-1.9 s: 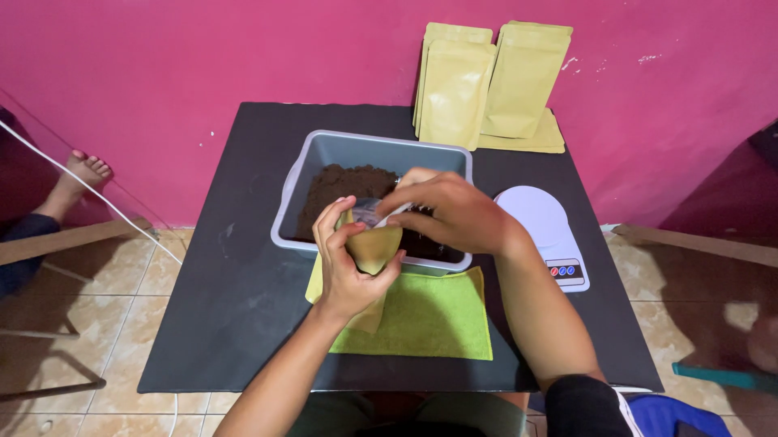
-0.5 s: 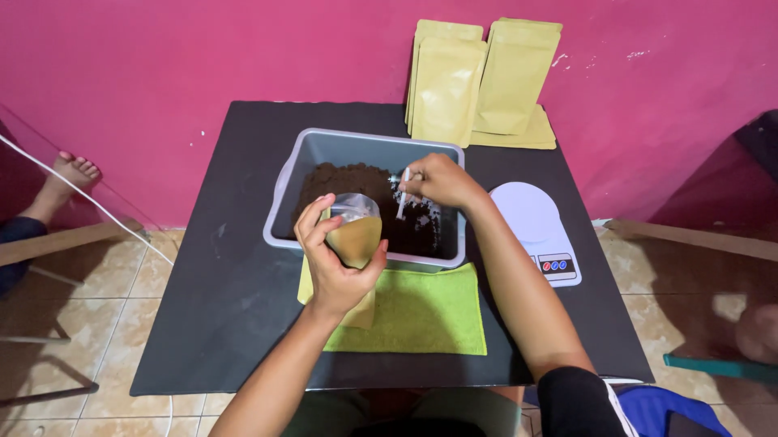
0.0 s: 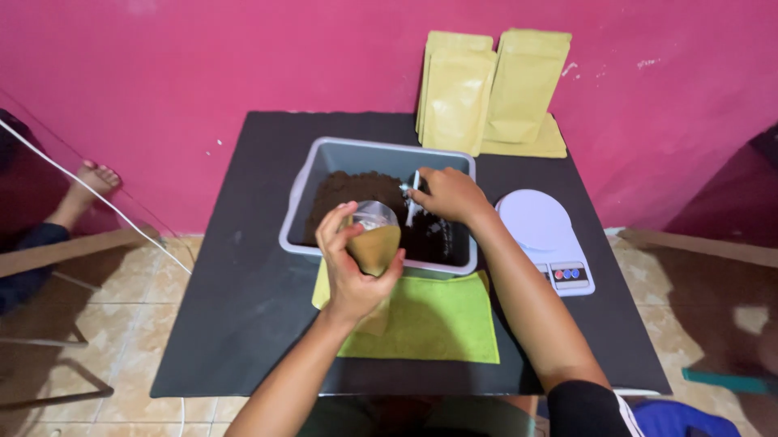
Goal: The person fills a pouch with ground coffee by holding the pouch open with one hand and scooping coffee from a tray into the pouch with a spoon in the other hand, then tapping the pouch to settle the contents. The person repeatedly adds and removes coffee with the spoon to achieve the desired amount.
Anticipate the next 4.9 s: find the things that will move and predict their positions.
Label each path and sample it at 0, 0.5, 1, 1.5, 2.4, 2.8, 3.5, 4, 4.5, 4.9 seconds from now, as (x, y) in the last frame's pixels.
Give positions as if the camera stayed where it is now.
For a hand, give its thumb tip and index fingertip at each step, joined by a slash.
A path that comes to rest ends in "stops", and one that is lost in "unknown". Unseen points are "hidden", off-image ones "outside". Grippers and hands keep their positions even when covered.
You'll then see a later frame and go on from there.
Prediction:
white plastic spoon: (412, 203) (418, 204) (423, 204) (415, 203) (422, 200) (422, 199) (420, 197) (422, 208) (429, 199) (453, 169)
left hand: (399, 249)/(359, 226) (403, 257)/(368, 224) (402, 260)/(367, 226) (401, 265)/(362, 231) (405, 260)/(369, 226) (406, 261)/(370, 226) (402, 258)/(368, 223) (400, 259)/(368, 229) (400, 263)/(363, 229) (406, 250)/(372, 216)
right hand: (409, 193)/(421, 184) (415, 195)/(428, 190) (418, 199)/(435, 196) (414, 193)/(429, 184) (420, 195)/(436, 186) (421, 194)/(435, 182) (417, 189)/(429, 181) (422, 198)/(421, 199) (434, 186)/(431, 191) (477, 150)/(471, 153)

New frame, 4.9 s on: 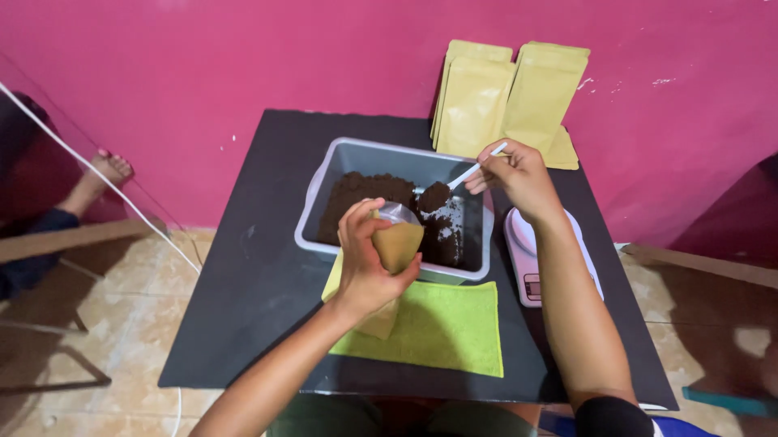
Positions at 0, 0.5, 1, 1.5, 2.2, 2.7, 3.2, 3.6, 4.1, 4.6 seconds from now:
white plastic spoon: (463, 176) (472, 162) (405, 226) (425, 203) (467, 209) (457, 201) (449, 217) (468, 236) (456, 244) (460, 228)
left hand: (417, 255)/(386, 221) (428, 255)/(389, 232) (423, 255)/(380, 236) (420, 255)/(380, 234) (419, 257)/(379, 233) (419, 257)/(378, 234) (418, 255)/(379, 234) (421, 250)/(382, 229) (430, 249)/(390, 231) (427, 248)/(391, 231)
right hand: (488, 157)/(481, 160) (507, 141)/(500, 144) (423, 228)/(411, 223) (437, 203)/(433, 195) (469, 180)/(472, 180) (448, 188)/(452, 191) (443, 196)/(446, 195) (464, 233)/(469, 234) (463, 238)/(459, 234) (468, 235)/(468, 226)

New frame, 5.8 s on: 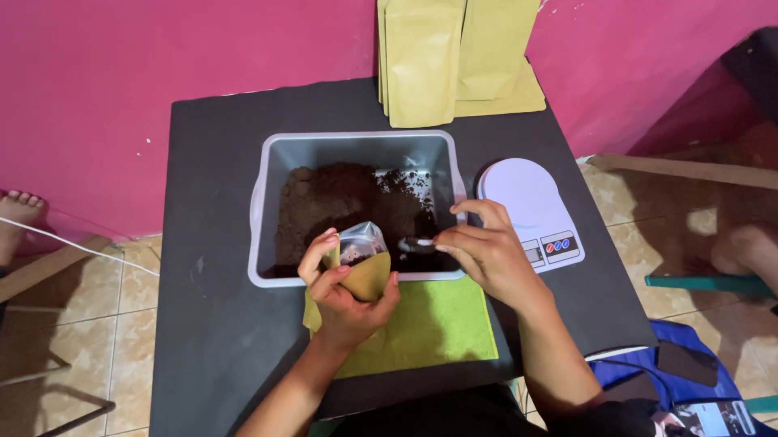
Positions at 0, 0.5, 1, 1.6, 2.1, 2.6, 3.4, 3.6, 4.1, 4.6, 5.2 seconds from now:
white plastic spoon: (428, 243) (435, 227) (445, 215) (433, 245) (428, 219) (425, 222) (432, 198) (440, 233) (411, 250) (415, 224) (420, 226)
right hand: (440, 251)/(440, 242) (447, 242)/(447, 234) (451, 224)/(452, 218) (430, 245)/(438, 237) (435, 222)/(430, 213) (429, 225)/(429, 220) (441, 205)/(436, 198) (442, 237)/(442, 233) (405, 251)/(412, 246) (431, 234)/(426, 224) (429, 227)/(432, 222)

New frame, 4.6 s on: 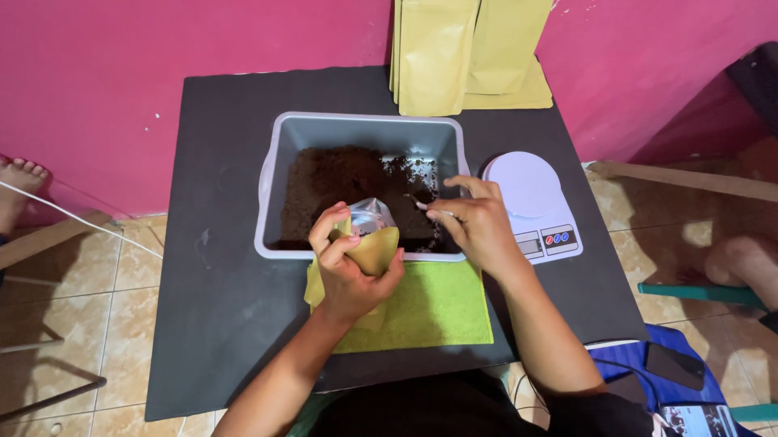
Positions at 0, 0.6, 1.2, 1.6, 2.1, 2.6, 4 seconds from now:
white plastic spoon: (424, 206) (429, 208) (427, 196) (426, 222) (435, 197) stops
right hand: (439, 217)/(435, 207) (438, 209)/(442, 204) (434, 203)/(434, 195) (433, 221)/(433, 215) (440, 211)/(441, 199) (439, 216)/(438, 206) (436, 219)/(437, 209)

